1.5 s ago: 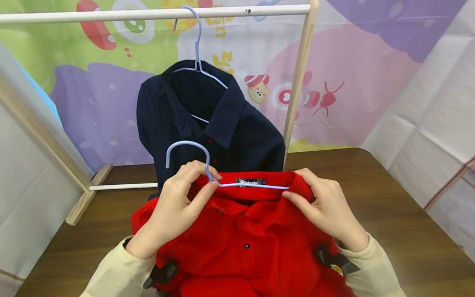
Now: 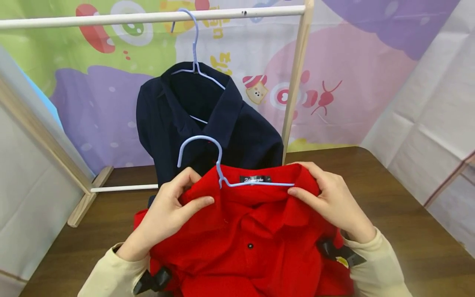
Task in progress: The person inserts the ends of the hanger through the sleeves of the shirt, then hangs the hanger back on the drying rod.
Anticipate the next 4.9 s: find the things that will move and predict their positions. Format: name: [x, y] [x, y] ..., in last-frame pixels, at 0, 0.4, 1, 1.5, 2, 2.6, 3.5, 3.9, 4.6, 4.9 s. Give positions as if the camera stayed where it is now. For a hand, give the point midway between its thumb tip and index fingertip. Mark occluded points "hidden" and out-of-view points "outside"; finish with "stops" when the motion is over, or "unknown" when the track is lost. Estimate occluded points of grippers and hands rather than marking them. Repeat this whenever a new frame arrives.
red collared shirt: [245, 243] [245, 244] [246, 240] [244, 240] [246, 241] [246, 239] [242, 237] [241, 236] [223, 225] [219, 221]
light blue hanger: [223, 180] [236, 186] [253, 169] [247, 170] [240, 170] [238, 162] [218, 150] [223, 132] [211, 97] [205, 95]
left hand: [208, 193] [217, 195] [197, 190] [188, 185] [195, 192] [196, 182] [166, 172] [139, 177] [81, 161] [75, 159]
right hand: [286, 177] [269, 188] [285, 175] [286, 182] [284, 179] [279, 170] [294, 174] [307, 168] [298, 144] [291, 139]

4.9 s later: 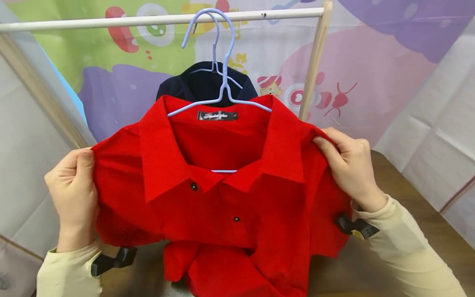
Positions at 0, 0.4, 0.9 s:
red collared shirt: [235, 214] [226, 210] [206, 188]
light blue hanger: [225, 93] [204, 89] [174, 62]
left hand: [103, 151] [118, 149] [103, 113]
right hand: [307, 138] [288, 132] [254, 110]

